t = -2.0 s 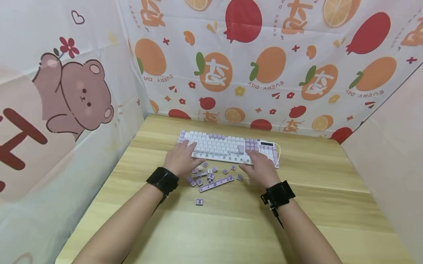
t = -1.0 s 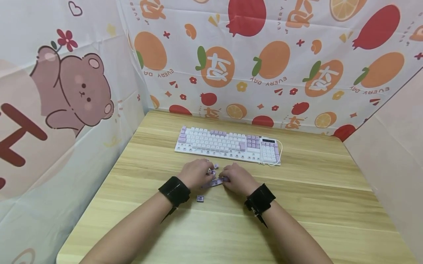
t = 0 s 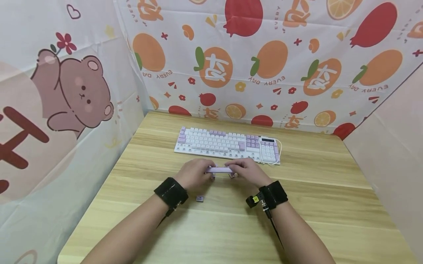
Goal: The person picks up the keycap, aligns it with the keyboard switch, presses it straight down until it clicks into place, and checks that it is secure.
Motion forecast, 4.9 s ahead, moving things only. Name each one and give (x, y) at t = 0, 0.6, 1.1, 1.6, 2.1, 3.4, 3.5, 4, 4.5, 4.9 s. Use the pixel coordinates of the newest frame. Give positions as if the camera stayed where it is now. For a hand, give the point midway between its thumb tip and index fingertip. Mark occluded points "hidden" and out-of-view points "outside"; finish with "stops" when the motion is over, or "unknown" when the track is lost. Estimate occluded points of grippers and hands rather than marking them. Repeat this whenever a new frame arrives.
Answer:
long purple spacebar keycap: (220, 170) (214, 165) (208, 154) stops
left hand: (203, 174) (196, 166) (188, 157) (187, 151) (186, 151) (186, 153) (185, 154) (187, 155) (194, 161) (201, 164)
right hand: (216, 167) (211, 169) (206, 157) (206, 153) (205, 155) (205, 159) (205, 159) (203, 159) (204, 172) (205, 166)

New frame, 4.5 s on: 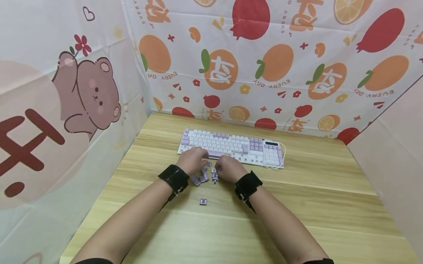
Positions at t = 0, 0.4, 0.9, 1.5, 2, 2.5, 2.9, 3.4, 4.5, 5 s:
small purple keycap: (217, 169) (219, 163) (228, 166) (230, 166) (230, 167) (229, 170) (233, 171) (260, 152) (258, 154) (258, 156)
left hand: (197, 161) (204, 164) (217, 168) (218, 166) (217, 164) (219, 170) (222, 170) (207, 162) (191, 156) (194, 156)
right hand: (207, 172) (208, 166) (213, 168) (215, 168) (218, 167) (217, 170) (221, 170) (248, 153) (246, 156) (247, 158)

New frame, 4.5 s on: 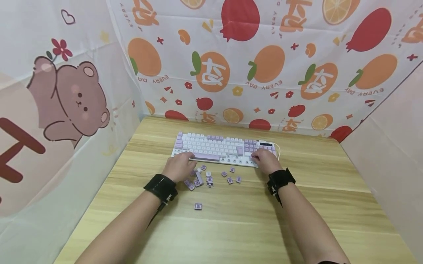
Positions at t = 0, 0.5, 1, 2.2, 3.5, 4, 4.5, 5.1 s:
wider purple keycap: (239, 180) (239, 180) (239, 180) (227, 171) (225, 177) (227, 178) (226, 177) (222, 176)
left hand: (185, 160) (188, 160) (195, 168) (211, 172) (217, 181) (219, 181) (217, 179) (211, 176)
right hand: (240, 158) (242, 160) (237, 166) (217, 172) (213, 180) (216, 181) (215, 176) (209, 178)

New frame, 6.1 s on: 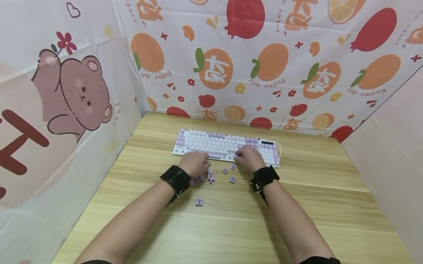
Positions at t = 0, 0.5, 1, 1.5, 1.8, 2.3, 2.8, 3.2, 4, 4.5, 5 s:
small purple keycap: (233, 180) (233, 180) (233, 180) (233, 180) (233, 180) (233, 180) (232, 177) (227, 171) (232, 149) (229, 153) (228, 156)
left hand: (196, 165) (197, 164) (196, 165) (199, 166) (199, 166) (197, 167) (204, 160) (207, 152) (219, 151) (218, 153) (218, 157)
right hand: (224, 157) (224, 158) (224, 159) (224, 159) (224, 160) (223, 164) (217, 182) (216, 171) (222, 149) (220, 154) (217, 158)

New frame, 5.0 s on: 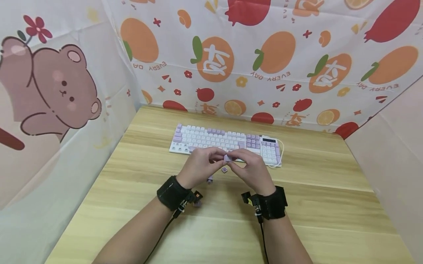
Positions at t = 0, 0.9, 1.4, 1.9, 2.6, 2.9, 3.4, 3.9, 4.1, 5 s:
small purple keycap: (227, 158) (249, 155) (242, 155) stops
left hand: (216, 159) (214, 158) (214, 159) (215, 161) (215, 160) (215, 160) (214, 160) (210, 158) (208, 156) (207, 155)
right hand: (215, 160) (238, 155) (229, 157) (230, 157) (232, 159) (231, 159) (230, 161) (227, 155) (213, 162) (200, 170)

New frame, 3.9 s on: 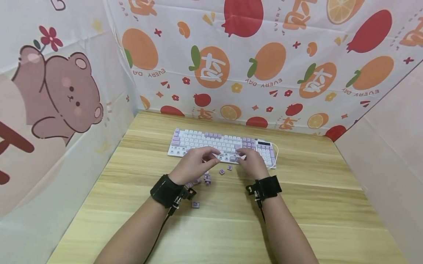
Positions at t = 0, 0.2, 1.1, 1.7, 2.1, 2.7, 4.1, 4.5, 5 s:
small white keycap: hidden (206, 172) (212, 170) (226, 161) (227, 164) (226, 163) (233, 155) (232, 152) (226, 153)
left hand: (209, 159) (207, 157) (206, 157) (217, 164) (219, 165) (218, 163) (209, 158) (204, 157) (204, 157)
right hand: (224, 156) (211, 164) (199, 171) (216, 163) (218, 164) (220, 162) (222, 157) (219, 153) (213, 155)

